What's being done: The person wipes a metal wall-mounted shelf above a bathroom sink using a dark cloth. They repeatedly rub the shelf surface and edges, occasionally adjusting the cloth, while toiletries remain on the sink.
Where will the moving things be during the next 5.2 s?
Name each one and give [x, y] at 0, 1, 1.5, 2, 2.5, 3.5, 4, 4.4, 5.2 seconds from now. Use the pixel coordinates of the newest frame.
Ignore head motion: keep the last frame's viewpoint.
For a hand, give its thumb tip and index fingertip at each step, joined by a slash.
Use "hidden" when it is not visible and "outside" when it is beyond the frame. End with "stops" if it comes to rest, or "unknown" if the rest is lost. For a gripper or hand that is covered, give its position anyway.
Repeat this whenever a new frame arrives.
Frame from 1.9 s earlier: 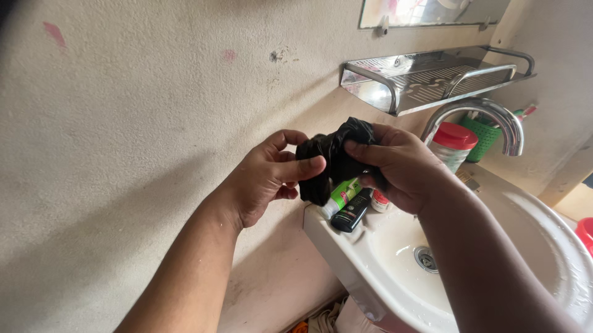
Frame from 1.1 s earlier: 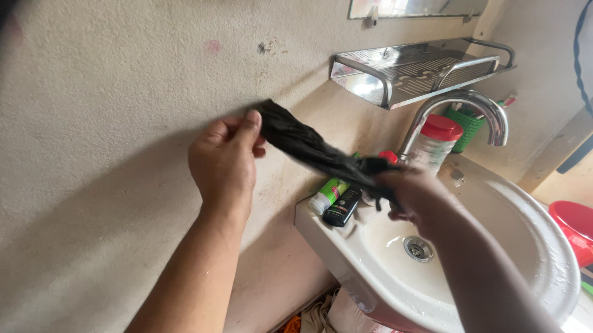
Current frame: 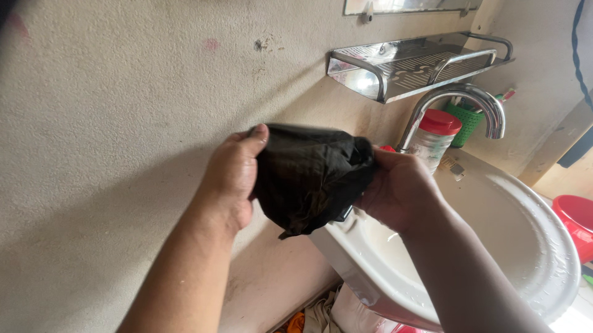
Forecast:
dark cloth: [310, 176] [330, 188] [389, 169] [385, 99] [383, 105] [461, 62] [435, 67] [451, 63] [462, 64]
left hand: [262, 127]/[277, 139] [270, 122]/[258, 99] [378, 147]/[378, 133] [368, 68]/[346, 56] [374, 77]/[343, 65] [365, 74]/[339, 60] [382, 70]/[348, 61] [379, 73]/[345, 64] [376, 69]/[346, 59]
right hand: [373, 147]/[351, 145] [420, 173]/[391, 168] [386, 155]/[379, 141] [395, 131]/[386, 102] [392, 137]/[388, 109] [471, 70]/[449, 53] [459, 72]/[430, 54] [465, 70]/[446, 60] [484, 87]/[469, 63]

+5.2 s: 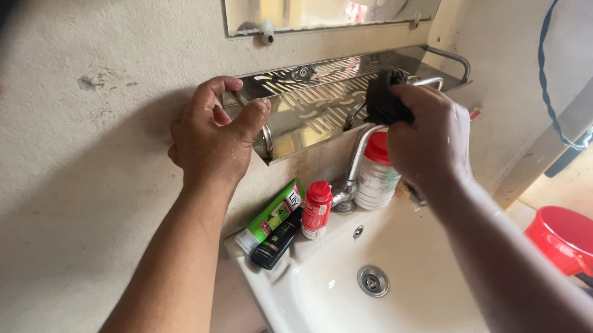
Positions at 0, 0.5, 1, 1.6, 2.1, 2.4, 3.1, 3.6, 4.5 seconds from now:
dark cloth: [385, 98] [399, 114] [432, 116] [399, 124] [408, 111] [369, 127] [387, 82] [316, 153] [333, 106]
left hand: [273, 108]/[244, 92] [271, 111]/[246, 94] [274, 110]/[244, 93] [273, 113]/[246, 96] [272, 114]/[245, 95] [274, 115]/[246, 94] [275, 110]/[245, 92] [268, 109]/[230, 91] [270, 112]/[224, 98]
right hand: [410, 128]/[394, 97] [415, 121]/[394, 109] [440, 107]/[417, 92] [414, 126]/[387, 109] [413, 128]/[408, 110] [392, 143]/[362, 129] [373, 57]/[373, 54] [274, 108]/[256, 104] [307, 79]/[302, 66]

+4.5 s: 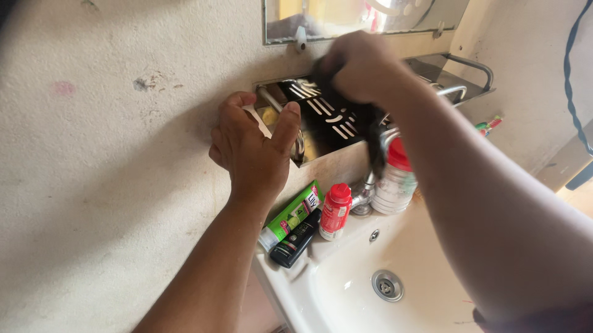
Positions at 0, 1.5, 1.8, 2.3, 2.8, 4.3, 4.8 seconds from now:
dark cloth: [357, 106] [277, 115] [324, 111] [344, 129] [344, 113] [429, 65] [449, 86]
left hand: [298, 110]/[252, 96] [293, 116]/[228, 102] [300, 115]/[236, 91] [295, 111]/[283, 113] [287, 113]/[284, 114] [290, 87]/[292, 106] [283, 88]/[292, 109]
right hand: [332, 78]/[327, 65] [282, 119]/[270, 120] [326, 113]/[315, 100] [380, 125]/[340, 126] [358, 121]/[341, 103] [435, 69]/[440, 73] [429, 74]/[433, 81]

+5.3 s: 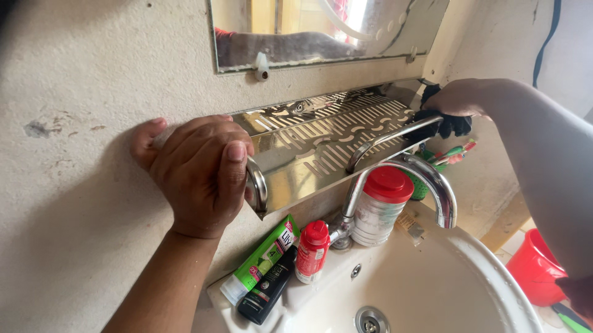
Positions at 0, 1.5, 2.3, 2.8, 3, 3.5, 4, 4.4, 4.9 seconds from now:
dark cloth: [439, 118] [533, 112] [455, 139] [419, 150] [391, 160] [418, 190] [407, 196] [366, 231] [326, 203]
left hand: [233, 136]/[251, 151] [237, 136]/[253, 154] [242, 136]/[253, 157] [248, 140]/[255, 157] [249, 143]/[256, 160] [241, 139]/[249, 153] [238, 140]/[250, 155] stops
right hand: [429, 110]/[434, 124] [498, 110]/[478, 93] [465, 152]/[453, 116] [437, 164]/[406, 139] [417, 181]/[376, 161] [429, 185]/[423, 143] [413, 175]/[395, 137] [388, 208]/[368, 160] [411, 158]/[344, 133]

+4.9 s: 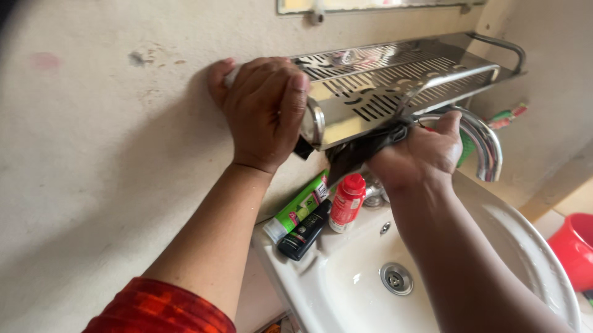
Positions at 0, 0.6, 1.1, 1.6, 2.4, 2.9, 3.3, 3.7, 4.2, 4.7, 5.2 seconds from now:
dark cloth: [363, 148] [401, 131] [351, 153] [352, 136] [358, 139] [412, 122] [352, 137] [352, 154] [380, 156] [398, 146] [370, 135]
left hand: [299, 71]/[303, 83] [305, 69]/[309, 81] [293, 69]/[307, 80] [289, 75]/[308, 87] [294, 75]/[319, 79] [282, 76]/[308, 83] [282, 68]/[309, 78] [281, 72]/[305, 81] [282, 76]/[308, 84] [280, 70]/[305, 81] [290, 63]/[311, 81]
right hand: [457, 105]/[389, 78] [489, 117]/[422, 84] [444, 121]/[348, 108] [414, 104]/[358, 70] [419, 102]/[369, 72] [478, 110]/[430, 69] [401, 97]/[349, 70] [437, 129]/[342, 107] [479, 143]/[381, 115] [512, 132]/[415, 104] [479, 100]/[382, 72]

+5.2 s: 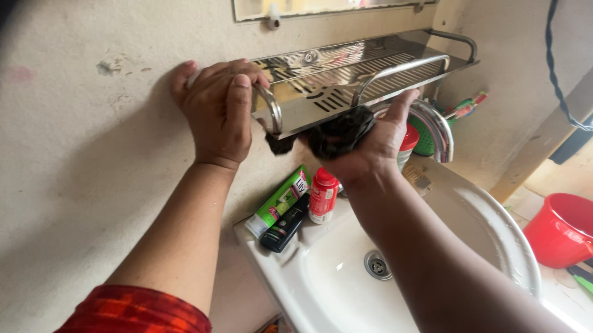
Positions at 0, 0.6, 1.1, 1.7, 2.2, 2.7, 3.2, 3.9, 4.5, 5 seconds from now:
dark cloth: [334, 132] [384, 110] [397, 108] [431, 89] [462, 99] [451, 82] [453, 93] [438, 98] [445, 94] [479, 130]
left hand: [242, 72]/[268, 87] [266, 88]/[268, 74] [304, 112]/[272, 67] [308, 104]/[267, 72] [311, 118]/[273, 86] [313, 127]/[276, 90] [308, 126]/[271, 88] [308, 126]/[271, 89] [310, 124]/[271, 92] [312, 130]/[272, 95]
right hand: [423, 91]/[338, 75] [454, 81]/[395, 54] [460, 80]/[406, 54] [534, 61]/[465, 46] [520, 62]/[454, 51] [484, 56]/[421, 46] [513, 69]/[452, 70] [468, 63]/[449, 65] [466, 54]/[452, 60] [446, 101]/[458, 92]

